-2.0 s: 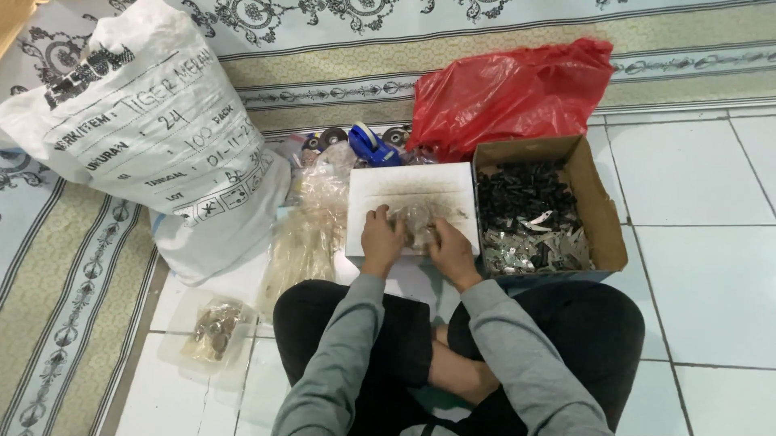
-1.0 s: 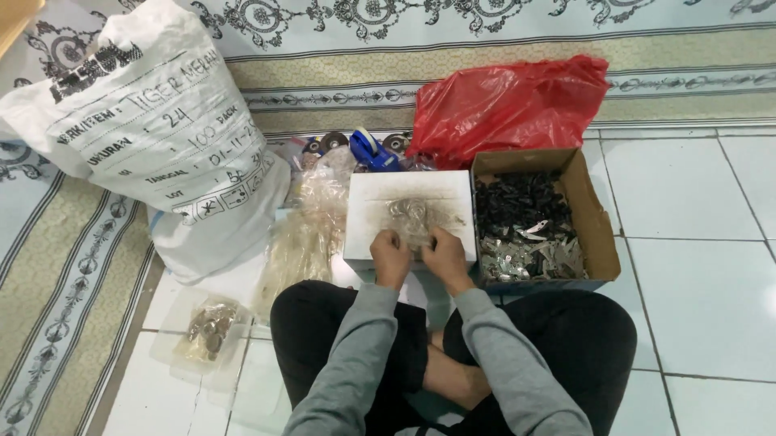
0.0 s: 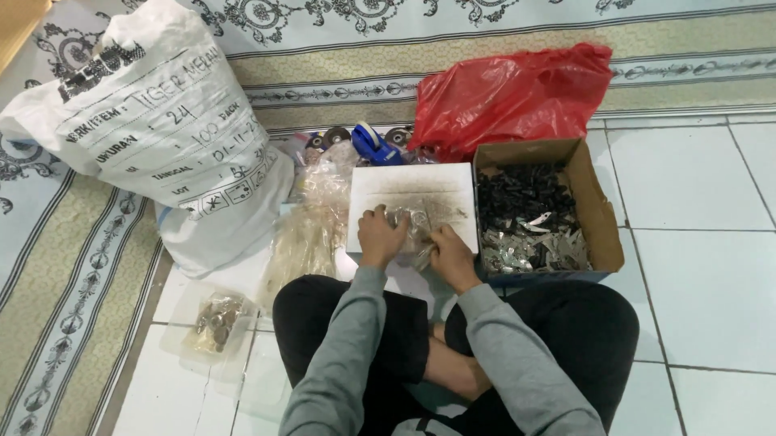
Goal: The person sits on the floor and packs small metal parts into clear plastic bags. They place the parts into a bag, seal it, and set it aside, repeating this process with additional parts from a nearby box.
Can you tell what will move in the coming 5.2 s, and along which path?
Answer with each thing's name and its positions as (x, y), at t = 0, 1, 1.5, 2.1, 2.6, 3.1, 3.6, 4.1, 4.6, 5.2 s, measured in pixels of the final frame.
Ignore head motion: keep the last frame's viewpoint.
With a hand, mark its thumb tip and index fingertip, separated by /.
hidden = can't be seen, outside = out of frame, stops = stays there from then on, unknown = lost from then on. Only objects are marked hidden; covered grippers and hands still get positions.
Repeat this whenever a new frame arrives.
clear plastic bag of metal rings: (412, 229) (413, 218) (417, 224) (405, 206) (407, 214) (415, 219) (405, 217) stops
left hand: (408, 214)/(384, 210) (414, 248)/(412, 246) (411, 233)/(399, 233) (415, 248)/(413, 233) (415, 251)/(413, 253) (411, 218)/(412, 195) (428, 278)/(421, 247) (424, 287)/(421, 263) (393, 202)/(388, 195) (400, 200)/(391, 192)
right hand: (435, 250)/(427, 242) (438, 248)/(428, 233) (436, 245)/(426, 235) (437, 234)/(431, 220) (438, 235)/(430, 231) (443, 253)/(441, 253) (447, 249)/(426, 229) (428, 249)/(411, 238) (405, 224)/(409, 204) (415, 221)/(416, 204)

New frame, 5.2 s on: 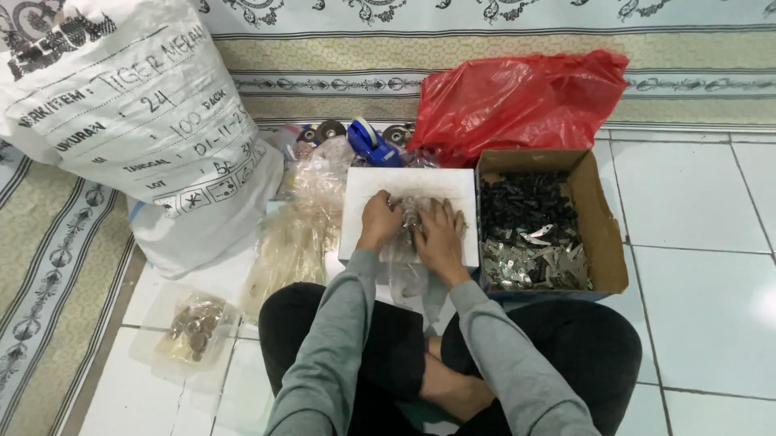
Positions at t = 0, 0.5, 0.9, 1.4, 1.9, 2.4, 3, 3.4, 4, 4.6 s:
clear plastic bag of metal rings: (406, 224) (412, 211) (406, 212) (395, 212) (398, 220) (398, 217) (399, 217) (401, 214) stops
left hand: (398, 205)/(388, 196) (416, 196)/(393, 175) (402, 208)/(385, 186) (385, 212)/(366, 194) (370, 234)/(381, 203) (396, 263)/(397, 253) (398, 267)/(400, 263) (395, 241)/(394, 245) (396, 239)/(397, 238) (394, 233)/(397, 231)
right hand: (415, 230)/(416, 211) (427, 207)/(438, 189) (422, 223)/(418, 198) (411, 233)/(406, 220) (430, 270)/(424, 228) (415, 278)/(415, 253) (419, 263)/(412, 260) (424, 241)/(421, 226) (412, 253)/(413, 240) (423, 225)/(422, 223)

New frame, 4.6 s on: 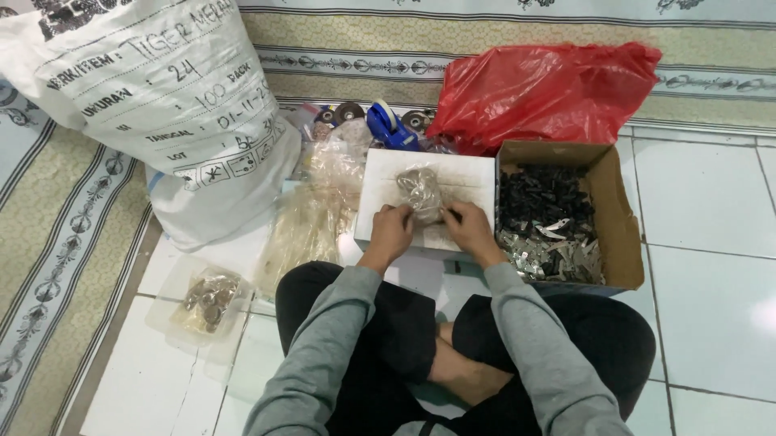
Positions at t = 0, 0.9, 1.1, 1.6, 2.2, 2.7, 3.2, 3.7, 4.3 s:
left hand: (411, 218)/(414, 216) (410, 199)/(409, 205) (425, 216)/(424, 203) (421, 218)/(426, 217) (420, 204)/(420, 192) (416, 211)/(417, 217) (437, 235)/(433, 211) (453, 237)/(440, 216) (455, 245)/(443, 213)
right hand: (442, 211)/(440, 209) (435, 196)/(442, 204) (436, 199)/(442, 202) (439, 214)/(439, 202) (444, 195)/(441, 189) (446, 207)/(450, 216) (439, 204)/(455, 209) (410, 135)/(416, 131) (401, 130)/(401, 135)

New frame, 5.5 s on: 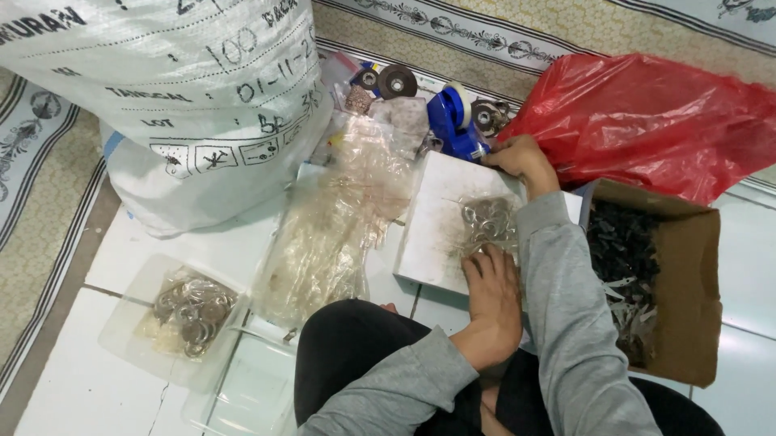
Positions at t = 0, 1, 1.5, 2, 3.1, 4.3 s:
clear plastic bag of metal rings: (489, 228) (490, 230) (487, 226) (497, 232) (521, 257) (523, 274)
left hand: (507, 293)/(504, 251) (509, 300)/(497, 257) (508, 300)/(492, 260) (505, 266)/(500, 244) (507, 225)/(511, 224) (528, 250)/(506, 234)
right hand: (481, 163)/(494, 150) (503, 243)/(506, 218) (492, 233)/(505, 222) (539, 242)/(546, 240) (550, 239)/(516, 233) (537, 251)/(552, 238)

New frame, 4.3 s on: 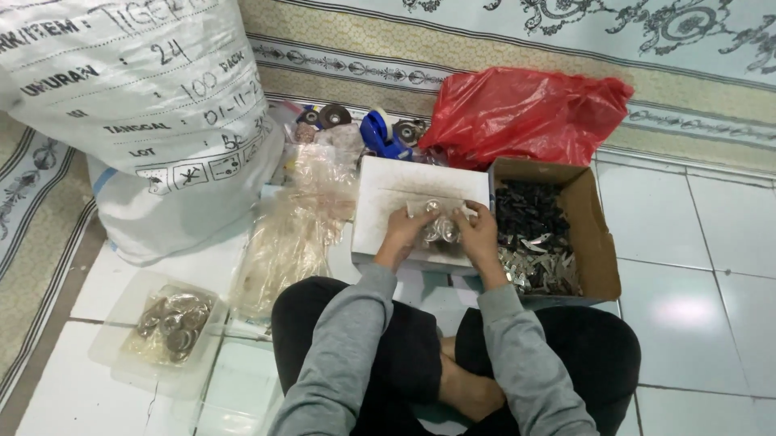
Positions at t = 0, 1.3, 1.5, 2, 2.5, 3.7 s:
clear plastic bag of metal rings: (441, 226) (429, 221) (432, 217) (368, 224) (166, 315) (159, 326)
left hand: (444, 211)/(431, 208) (409, 219)/(403, 214) (412, 206)/(411, 205) (365, 228)/(359, 216) (161, 320)/(161, 320) (251, 278)/(236, 253)
right hand: (451, 211)/(464, 203) (443, 213)/(450, 211) (454, 204)/(452, 203) (387, 200)/(386, 203) (184, 286)/(192, 274) (281, 264)/(267, 243)

